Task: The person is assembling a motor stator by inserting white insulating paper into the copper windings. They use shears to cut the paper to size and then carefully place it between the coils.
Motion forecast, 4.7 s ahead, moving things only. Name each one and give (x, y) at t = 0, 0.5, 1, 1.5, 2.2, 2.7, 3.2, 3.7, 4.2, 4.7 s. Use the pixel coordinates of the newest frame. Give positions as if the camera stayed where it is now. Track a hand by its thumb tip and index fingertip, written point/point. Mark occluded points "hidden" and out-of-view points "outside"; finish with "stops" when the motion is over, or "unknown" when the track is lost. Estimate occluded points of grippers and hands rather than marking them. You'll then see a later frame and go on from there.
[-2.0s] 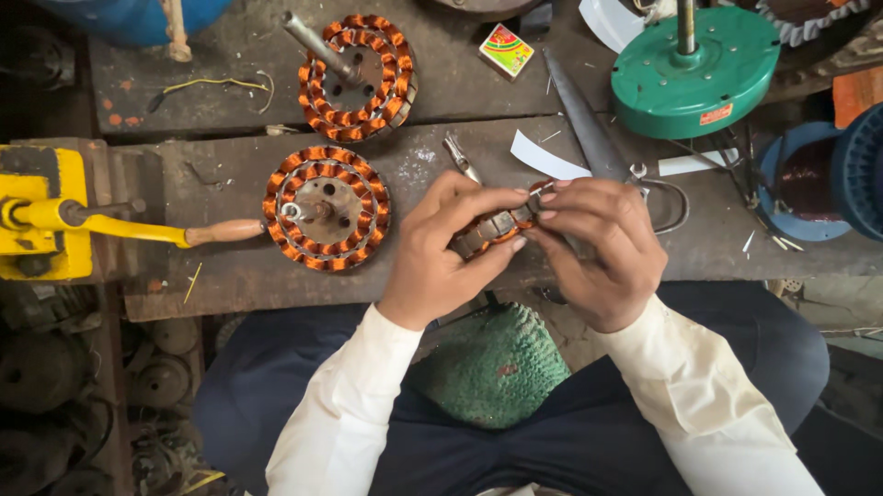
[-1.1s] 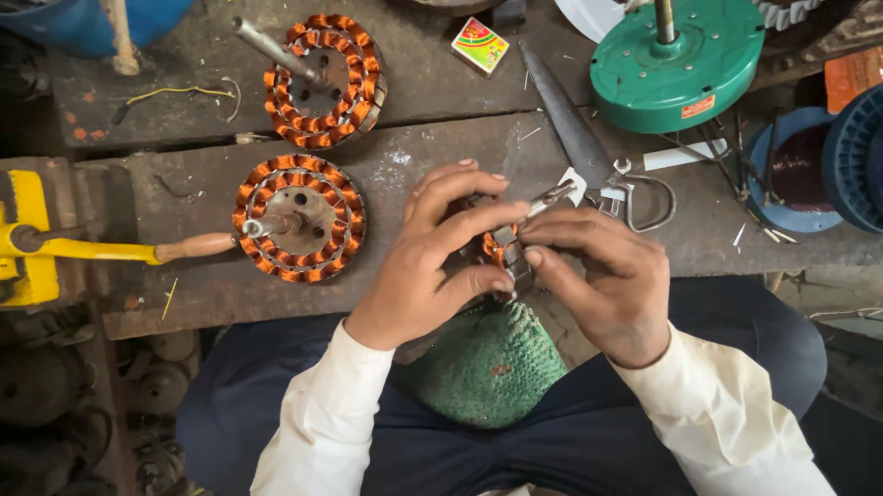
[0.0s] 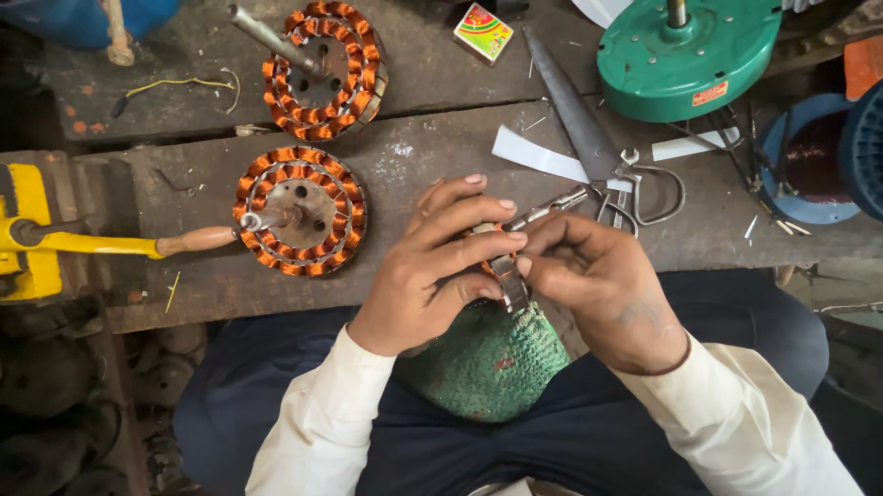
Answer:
copper-wound stator with steel shaft: (499, 262) (494, 239) (487, 238) (489, 233) (491, 227) (484, 206) (494, 206) (494, 203) (487, 204) (489, 196)
left hand: (506, 300)/(519, 243) (482, 246)/(481, 186) (499, 260)/(510, 200) (510, 257)/(513, 202) (512, 250)/(513, 190) (501, 224)/(466, 196) (492, 220)/(481, 210) (497, 222)/(477, 215) (485, 214)/(466, 216) (482, 173)/(455, 157)
right hand: (530, 270)/(527, 256) (531, 250)/(530, 222) (518, 245)/(524, 240) (527, 250)/(526, 238) (536, 235)/(534, 229) (521, 222)/(521, 217) (516, 217)/(521, 215) (517, 220)/(522, 215) (519, 227)/(510, 216) (556, 186)/(552, 152)

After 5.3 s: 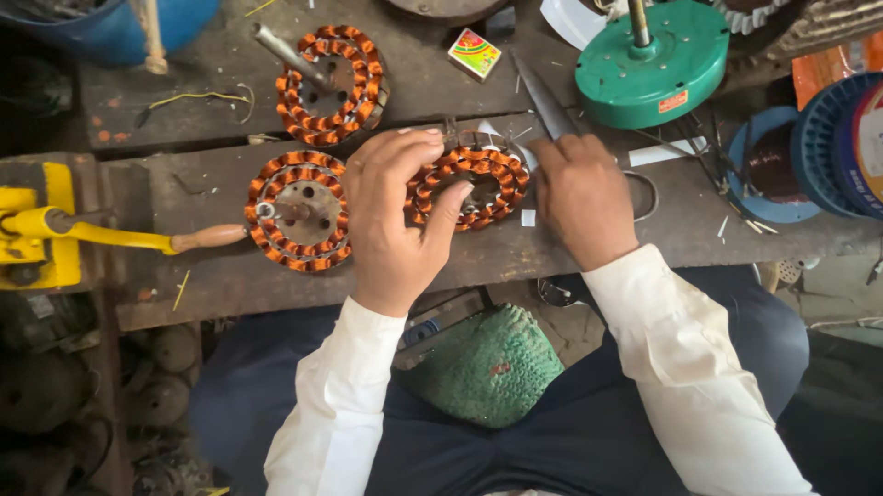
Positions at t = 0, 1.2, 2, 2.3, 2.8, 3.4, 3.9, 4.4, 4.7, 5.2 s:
copper-wound stator with steel shaft: (468, 183) (481, 235) stops
large steel shears: (555, 118) (584, 174) (635, 237) (557, 277) (577, 275) (572, 290) (559, 287) (577, 263) (581, 224) (473, 214)
long white insulating paper strip: (519, 152) (499, 160) (477, 63) (558, 114) (588, 112) (516, 152) stops
small white insulating paper piece: hidden hidden hidden hidden hidden (528, 145) (517, 149) (495, 144) (472, 152) (416, 149)
left hand: (465, 180)/(434, 148) (459, 175)/(454, 131) (421, 141)/(418, 110) (482, 151)/(483, 121) (522, 156)/(524, 127) (514, 162)/(514, 112) (508, 162)/(507, 132) (488, 160)/(478, 114) (470, 164)/(468, 129) (421, 161)/(421, 121)
right hand: (540, 173)/(536, 148) (590, 184)/(604, 168) (683, 317)/(625, 246) (588, 372)/(562, 266) (565, 352)/(561, 260) (590, 371)/(560, 262) (562, 359)/(553, 264) (572, 314)/(590, 237) (609, 250)/(629, 212) (578, 211)/(576, 166)

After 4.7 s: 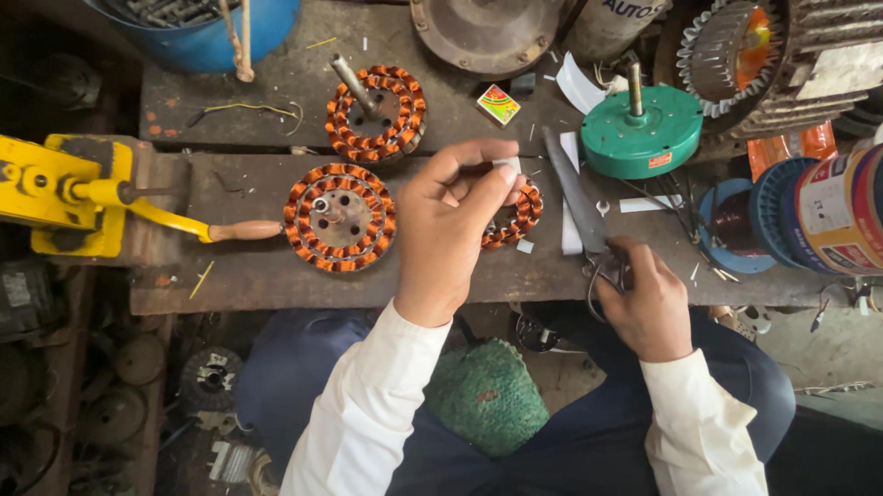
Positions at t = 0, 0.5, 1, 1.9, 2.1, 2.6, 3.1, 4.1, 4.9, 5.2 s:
large steel shears: (589, 223) (541, 175) stops
small white insulating paper piece: (508, 167) (467, 159) (518, 216) (527, 233) (525, 241) (521, 237) (551, 236) (524, 278) (526, 273) (523, 270)
left hand: (506, 175)/(506, 150) (471, 168)/(474, 139) (510, 221)/(507, 206) (515, 236)/(522, 225) (515, 242)/(525, 229) (510, 233)/(508, 228) (522, 242)/(506, 207) (508, 277)/(513, 268) stops
right hand: (597, 274)/(613, 242) (577, 230)/(578, 193) (531, 223)/(537, 201) (533, 240)/(537, 230) (534, 249)/(537, 238) (532, 245)/(537, 234) (550, 246)/(556, 232) (534, 291)/(532, 276) (541, 275)/(550, 265) (537, 273)/(544, 260)

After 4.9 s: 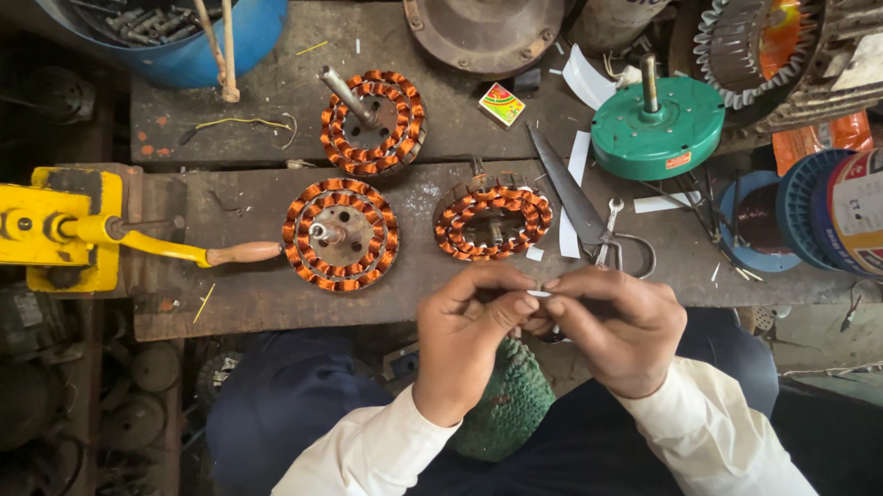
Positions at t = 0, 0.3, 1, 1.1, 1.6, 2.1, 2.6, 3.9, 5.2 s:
copper-wound stator with steel shaft: (494, 218) (494, 218) (494, 218) (494, 218) (494, 218) (502, 221) (502, 224) (514, 226) (521, 223)
small white insulating paper piece: (538, 293) (535, 290) (526, 274) (515, 266) (515, 259) (541, 239) (512, 204) (528, 246) (527, 240)
left hand: (526, 300)/(525, 282) (521, 295)/(524, 283) (509, 278)/(509, 265) (500, 271)/(498, 259) (502, 268)/(499, 253) (488, 219)/(473, 201) (494, 219)/(485, 195) (499, 246)/(503, 236) (509, 245)/(514, 235)
right hand: (554, 295)/(564, 284) (550, 293)/(557, 280) (533, 303)/(545, 266) (536, 299)/(547, 259) (537, 284)/(541, 243) (548, 248)/(556, 234) (529, 214)/(528, 204) (534, 258)/(541, 247) (543, 250)/(536, 240)

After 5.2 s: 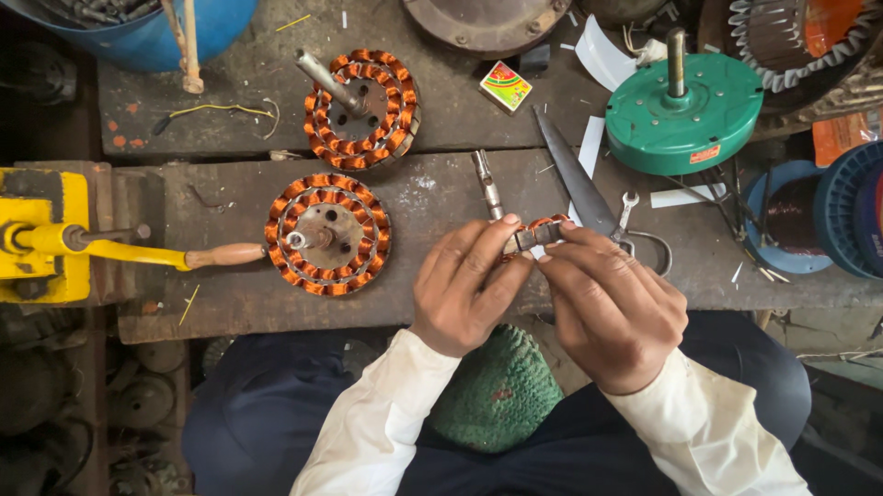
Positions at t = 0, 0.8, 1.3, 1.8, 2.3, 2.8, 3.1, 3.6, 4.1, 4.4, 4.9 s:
copper-wound stator with steel shaft: (533, 237) (536, 241) (538, 241) (538, 242) (540, 242) (543, 240) (510, 241) (507, 237) (508, 239) (508, 245) (509, 266)
small white insulating paper piece: (538, 252) (542, 257) (544, 258) (546, 257) (546, 258) (551, 250) (525, 247) (520, 247) (522, 247) (523, 245) (532, 292)
left hand: (517, 255)/(523, 247) (523, 263)/(525, 253) (524, 266)/(527, 252) (524, 261)/(530, 254) (525, 260)/(532, 257) (530, 263)/(527, 258) (512, 257)/(493, 236) (517, 257)/(487, 242) (519, 256)/(487, 253) (523, 258)/(487, 258) (530, 309)/(499, 286)
right hand: (557, 263)/(549, 255) (554, 261)/(557, 255) (563, 264)/(560, 257) (565, 263)/(559, 255) (578, 267)/(559, 255) (570, 265)/(552, 252) (540, 262)/(559, 229) (532, 256)/(543, 222) (532, 255)/(544, 229) (536, 258)/(546, 237) (527, 304)/(549, 274)

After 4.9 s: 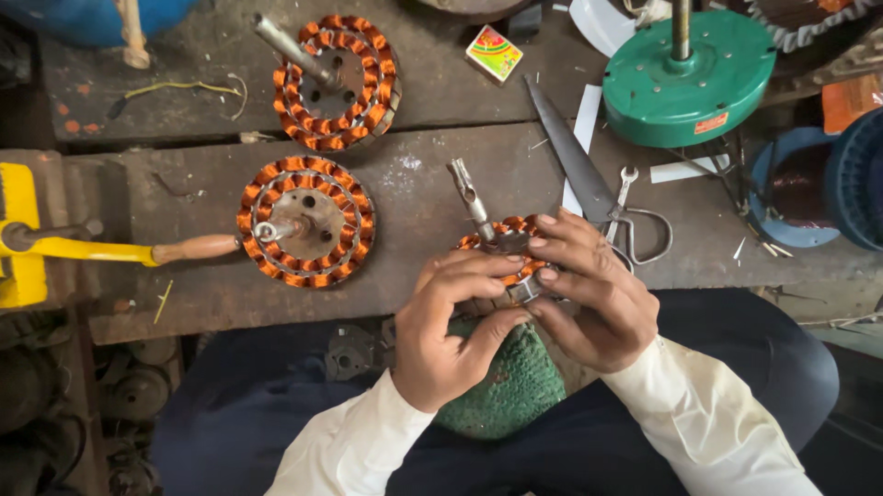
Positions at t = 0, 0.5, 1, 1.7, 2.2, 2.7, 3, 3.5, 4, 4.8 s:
small white insulating paper piece: (528, 291) (526, 294) (527, 295) (524, 286) (523, 287) (514, 277) (519, 279) (520, 279) (527, 284) (507, 246)
left hand: (526, 309)/(492, 286) (527, 321)/(513, 284) (525, 328)/(510, 278) (524, 321)/(505, 275) (526, 323)/(504, 275) (521, 309)/(494, 266) (521, 308)/(501, 268) (522, 306)/(502, 267) (521, 309)/(514, 277) (502, 272)/(490, 228)
right hand: (524, 302)/(547, 270) (523, 308)/(546, 270) (523, 310)/(539, 285) (516, 309)/(542, 288) (523, 303)/(546, 282) (519, 298)/(544, 282) (524, 295)/(545, 276) (523, 298)/(544, 280) (526, 303)/(544, 279) (509, 264)/(531, 237)

